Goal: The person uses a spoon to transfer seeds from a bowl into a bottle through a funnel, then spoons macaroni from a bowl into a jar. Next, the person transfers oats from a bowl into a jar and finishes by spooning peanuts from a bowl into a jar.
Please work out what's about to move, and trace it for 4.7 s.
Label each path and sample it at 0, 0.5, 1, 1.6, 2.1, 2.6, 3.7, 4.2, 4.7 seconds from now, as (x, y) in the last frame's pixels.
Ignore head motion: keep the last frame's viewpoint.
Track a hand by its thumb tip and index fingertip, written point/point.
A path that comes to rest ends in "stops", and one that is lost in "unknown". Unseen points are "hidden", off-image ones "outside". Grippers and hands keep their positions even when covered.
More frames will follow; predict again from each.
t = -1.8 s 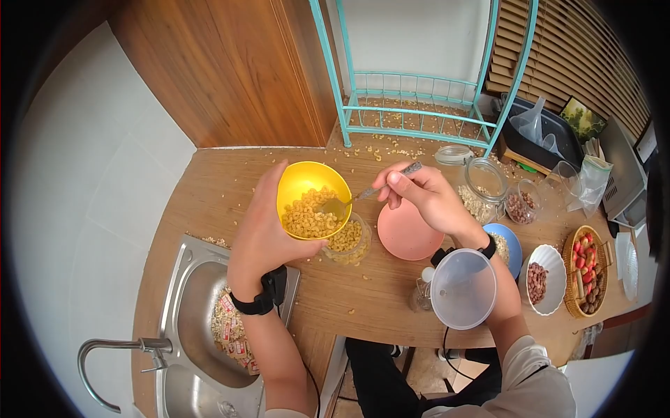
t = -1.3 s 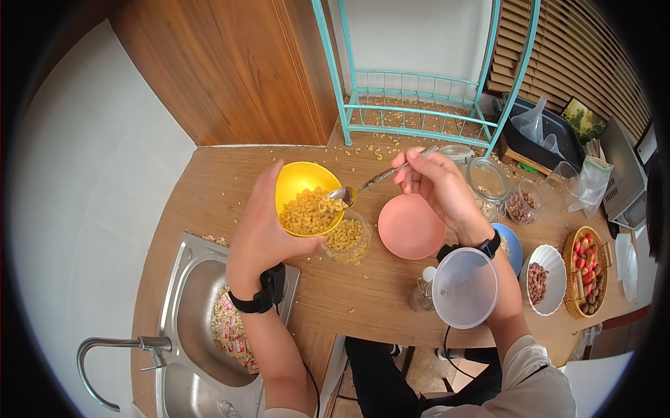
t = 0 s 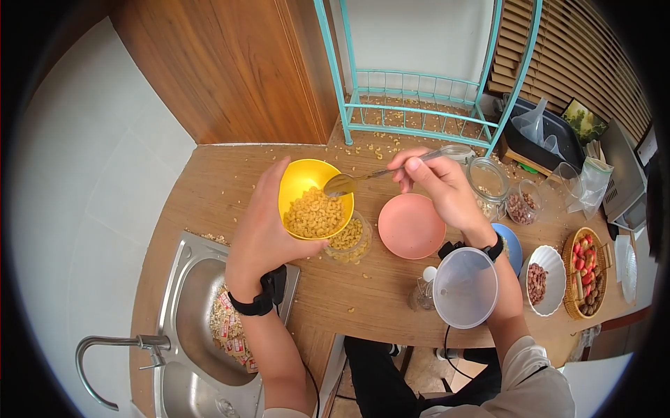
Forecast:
yellow plastic bowl: (315, 200) (313, 199) (310, 199) (302, 198) (319, 200) (323, 201) (300, 198) (301, 198) (311, 200)
metal spoon: (379, 172) (377, 186) (381, 177) (381, 192) (375, 173) (379, 185) (382, 183) (383, 198) (377, 174)
right hand: (411, 160)/(393, 173) (400, 164)/(388, 181) (415, 150)/(399, 162) (401, 169)/(392, 186) (404, 165)/(393, 180) (398, 165)/(386, 179) (418, 153)/(404, 165) (400, 176)/(394, 192) (408, 161)/(392, 171)

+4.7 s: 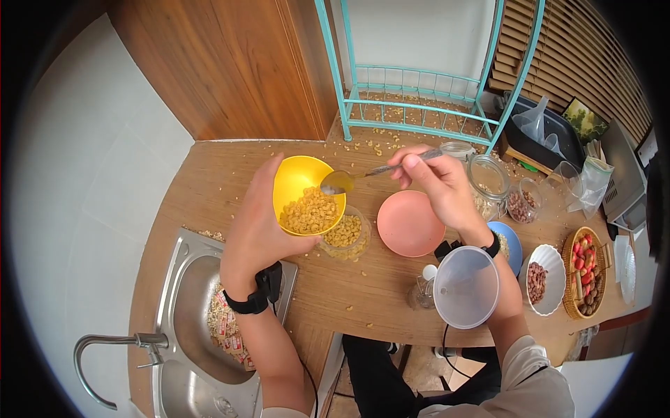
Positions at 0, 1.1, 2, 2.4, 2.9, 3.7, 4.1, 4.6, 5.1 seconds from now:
yellow plastic bowl: (309, 196) (303, 196) (298, 195) (312, 196) (317, 195) (297, 194) (295, 193) (297, 193) (315, 194)
metal spoon: (377, 170) (376, 175) (388, 185) (374, 178) (374, 187) (379, 175) (390, 187) (388, 185) (378, 166)
left hand: (313, 234)/(280, 159) (312, 236)/(276, 161) (307, 230)/(270, 159) (318, 239)/(283, 157) (323, 236)/(288, 157) (308, 231)/(269, 159) (305, 229)/(265, 159) (306, 228)/(269, 159) (319, 236)/(288, 154)
right hand: (409, 158)/(393, 167) (410, 151)/(396, 163) (416, 157)/(406, 170) (401, 162)/(389, 174) (395, 167)/(383, 180) (417, 148)/(405, 158) (410, 159)/(403, 170) (415, 152)/(404, 168) (407, 157)/(392, 167)

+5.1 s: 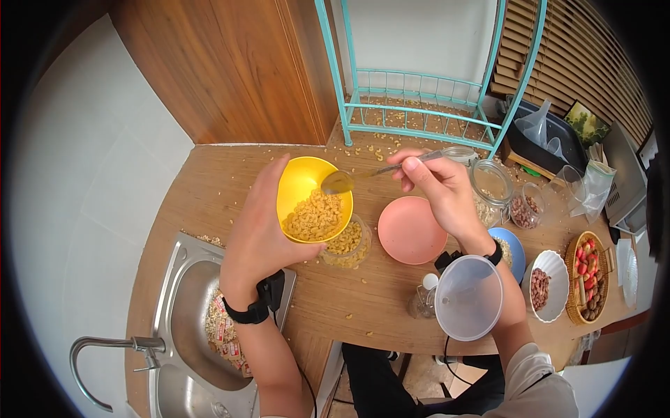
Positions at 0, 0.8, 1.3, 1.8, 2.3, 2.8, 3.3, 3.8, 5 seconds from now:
yellow plastic bowl: (314, 200) (320, 202) (306, 202) (299, 202) (322, 210) stops
metal spoon: (379, 170) (378, 183) (387, 184) (385, 197) (383, 192) (378, 197) (378, 191) (381, 197) (379, 198)
left hand: (318, 242)/(286, 158) (321, 241)/(296, 161) (311, 237)/(281, 161) (303, 239)/(275, 162) (320, 246)/(310, 166) (315, 244)/(319, 166) (319, 237)/(320, 165) (320, 236)/(322, 166) (316, 235)/(316, 167)
right hand: (409, 161)/(394, 172) (408, 164)/(396, 171) (421, 159)/(405, 168) (412, 169)/(401, 186) (414, 174)/(395, 185) (400, 187)/(385, 192) (402, 183)/(392, 197) (402, 186)/(387, 191) (403, 186)/(386, 193)

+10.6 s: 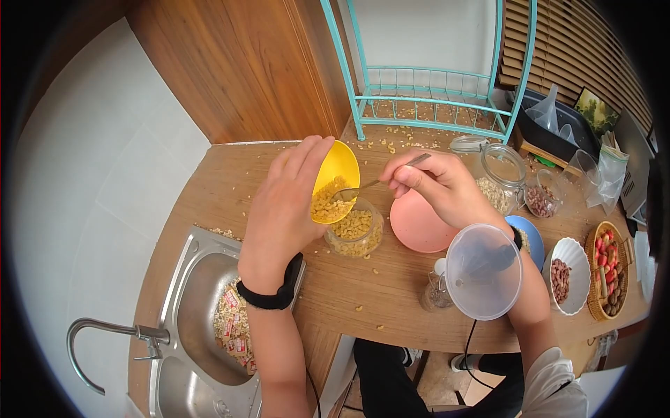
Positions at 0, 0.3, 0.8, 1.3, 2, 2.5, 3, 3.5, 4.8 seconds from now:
metal spoon: (379, 180) (383, 180) (375, 180) (382, 172) (383, 174) (384, 165) (381, 175) stops
right hand: (397, 171)/(387, 179) (402, 167)/(391, 177) (395, 177)/(383, 182) (405, 164)/(392, 171) (404, 163)/(393, 172) (409, 155)/(395, 163) (402, 164)/(392, 174) (403, 164)/(392, 175) (405, 160)/(392, 169)

